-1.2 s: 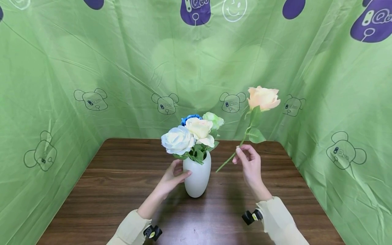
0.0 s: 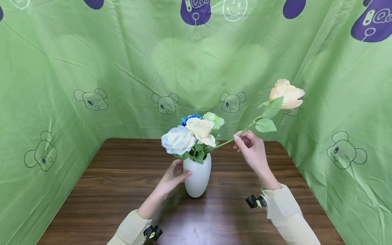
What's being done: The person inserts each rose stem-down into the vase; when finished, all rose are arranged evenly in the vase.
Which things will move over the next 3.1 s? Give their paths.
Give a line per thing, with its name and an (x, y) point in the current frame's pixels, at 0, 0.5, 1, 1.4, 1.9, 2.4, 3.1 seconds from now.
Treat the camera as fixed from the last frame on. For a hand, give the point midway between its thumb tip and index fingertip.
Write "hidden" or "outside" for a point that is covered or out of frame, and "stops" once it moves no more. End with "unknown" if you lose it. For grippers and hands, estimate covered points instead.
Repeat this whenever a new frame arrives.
peach rose with green stem: (268, 111) (269, 109) (232, 120) (215, 124) (220, 129) (219, 132) (217, 141)
right hand: (235, 140) (235, 138) (214, 151) (205, 156) (215, 148) (214, 144) (207, 150)

